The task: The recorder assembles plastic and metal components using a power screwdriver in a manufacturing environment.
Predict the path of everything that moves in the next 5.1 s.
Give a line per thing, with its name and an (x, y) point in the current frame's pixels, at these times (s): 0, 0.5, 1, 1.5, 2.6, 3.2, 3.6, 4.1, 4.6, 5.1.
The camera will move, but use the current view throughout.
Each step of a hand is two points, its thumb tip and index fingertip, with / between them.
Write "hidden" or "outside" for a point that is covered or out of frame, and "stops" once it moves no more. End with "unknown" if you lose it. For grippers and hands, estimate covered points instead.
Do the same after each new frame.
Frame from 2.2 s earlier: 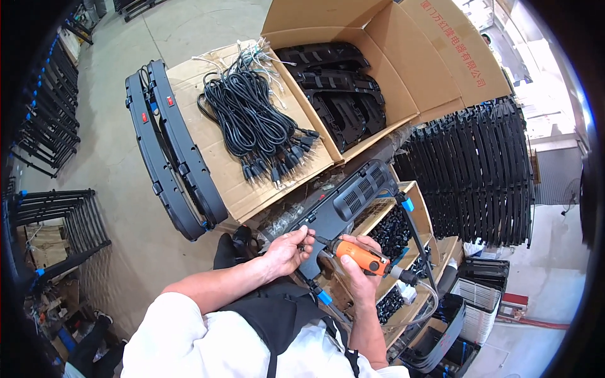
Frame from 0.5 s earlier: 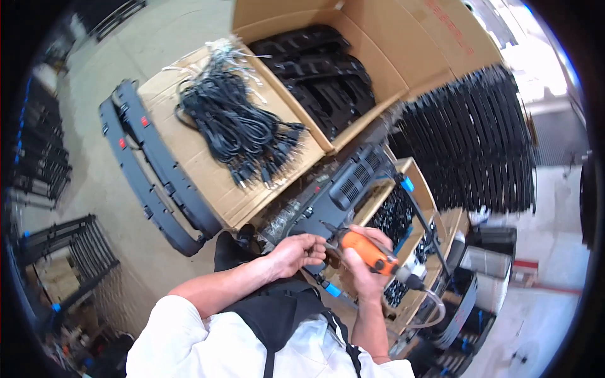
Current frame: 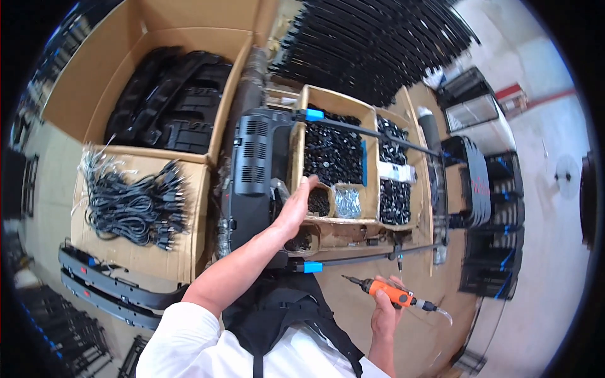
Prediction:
orange power screwdriver: (389, 292) (370, 276) (336, 234) (337, 240) stops
black metal frame with vented plastic console: (251, 184) (249, 185) (248, 191) (250, 190) (247, 198) hidden hidden (135, 319) (127, 295) (125, 300)
left hand: (303, 180)/(314, 179) (326, 260)/(313, 257) (326, 250)/(304, 258) (323, 251)/(303, 258) (304, 258)/(312, 253) outside/(174, 377) (99, 360)/(97, 351) (105, 298)/(101, 292) (101, 277)/(92, 273) (219, 338)/(221, 340)
right hand: (379, 294)/(393, 278) (367, 270)/(364, 268) (335, 236)/(326, 237) (365, 251)/(357, 249) (389, 108)/(387, 105) unknown

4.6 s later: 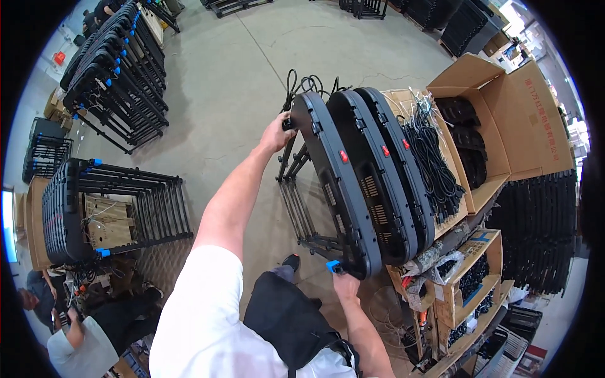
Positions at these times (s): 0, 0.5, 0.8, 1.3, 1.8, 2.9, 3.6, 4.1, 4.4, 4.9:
black metal frame with vented plastic console: (338, 184) (308, 166) stops
black metal frame with blue clips: hidden hidden hidden hidden hidden outside outside outside outside (511, 375)
left hand: (292, 133)/(286, 118) (265, 278)/(259, 280) (299, 253)/(295, 251) (337, 297)/(333, 292) (365, 306)/(357, 301) (342, 337)/(336, 326) (441, 372)/(440, 369) outside outside (475, 344)/(473, 341)
right hand: (333, 271)/(339, 269) (348, 331)/(346, 332) (351, 328)/(349, 327) (380, 348)/(378, 347) (371, 367)/(368, 367) outside outside outside outside outside

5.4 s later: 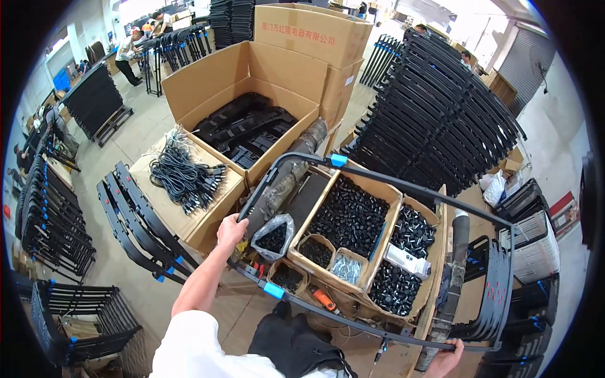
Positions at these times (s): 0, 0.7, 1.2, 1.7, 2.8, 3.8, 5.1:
black metal frame with blue clips: (416, 189) (383, 219) (398, 222) stops
black pneumatic drill with air hose: (388, 335) (388, 335) (379, 349) (391, 360) (454, 367) (454, 367) (480, 261)
left hand: (248, 221)/(246, 223) (236, 216)/(231, 209) (353, 285)/(355, 279) (405, 321)/(406, 319) (461, 365)/(455, 365) (463, 367)/(458, 368) (491, 249)/(488, 254)
right hand: (463, 342)/(457, 342) (390, 354)/(391, 347) (370, 333)/(381, 335) (387, 365)/(392, 360) (448, 370)/(444, 377) (444, 372)/(442, 372) (479, 262)/(475, 267)

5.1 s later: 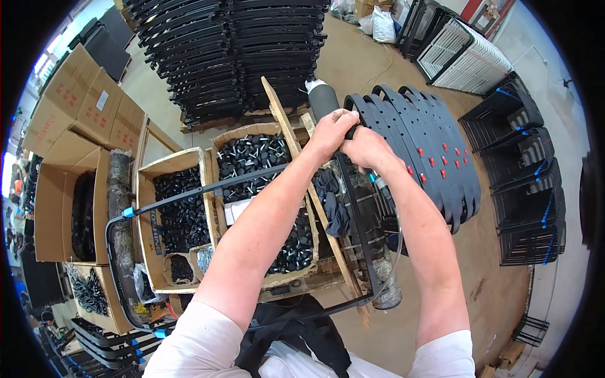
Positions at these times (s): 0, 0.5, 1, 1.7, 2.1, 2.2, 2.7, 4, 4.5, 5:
black pneumatic drill with air hose: (354, 140) (349, 140) (358, 134) (202, 166) (197, 170) (194, 171) (199, 176) (243, 348) (237, 348) (238, 342)
left hand: (356, 113)/(358, 123) (355, 116)/(359, 126) (349, 108)/(352, 117) (189, 144)/(201, 149) (188, 149)/(200, 154) (187, 150)/(198, 155) (188, 151)/(200, 152) (245, 351)/(251, 343) (241, 347)/(244, 341) (240, 340)/(244, 335)
right hand: (346, 146)/(352, 153) (348, 154)/(349, 157) (340, 147)/(345, 144) (195, 178)/(212, 173) (189, 183)/(206, 183) (187, 185)/(205, 186) (193, 189)/(201, 190) (242, 361)/(259, 354) (238, 360)/(251, 351) (244, 356)/(254, 350)

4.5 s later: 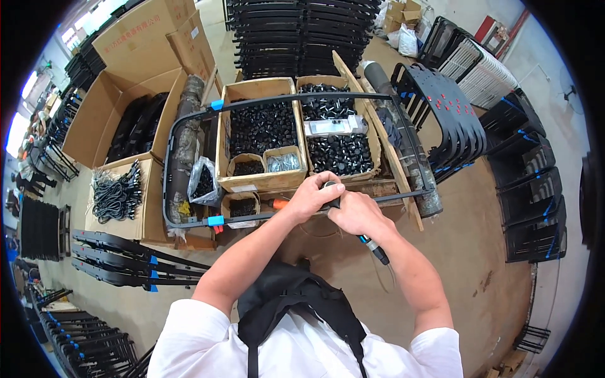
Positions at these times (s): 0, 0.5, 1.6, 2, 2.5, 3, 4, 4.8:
black pneumatic drill with air hose: (333, 198) (332, 196) (250, 170) (224, 152) (224, 150) (224, 149) stops
left hand: (342, 189)/(341, 191) (340, 185)/(340, 186) (248, 152)/(255, 164) (221, 140)/(223, 155) (220, 137)/(221, 152) (221, 137)/(218, 151) (222, 133)/(217, 147) unknown
right hand: (334, 211)/(341, 211) (335, 214)/(341, 215) (255, 185)/(252, 156) (226, 165)/(225, 141) (226, 163)/(227, 139) (224, 164)/(227, 139) (223, 160)/(227, 131) (225, 161)/(225, 146)

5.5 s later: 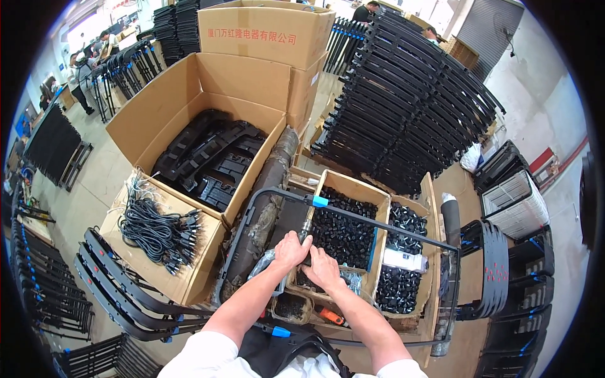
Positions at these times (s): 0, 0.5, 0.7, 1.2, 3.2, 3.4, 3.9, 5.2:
black pneumatic drill with air hose: (305, 248) (310, 249) (311, 247) (311, 247) (312, 252) (311, 279) (271, 364) (266, 348)
left hand: (311, 238)/(294, 239) (315, 241)/(299, 240) (315, 239)/(299, 238) (316, 237)/(297, 234) (318, 243)/(298, 239) (320, 270)/(304, 266) (276, 360)/(270, 356) (271, 341)/(264, 339)
right hand: (304, 268)/(312, 249) (309, 267)/(320, 246) (309, 265)/(320, 244) (309, 265)/(322, 239) (311, 271)/(315, 252) (312, 301)/(317, 282) outside/(279, 364) (267, 367)/(279, 345)

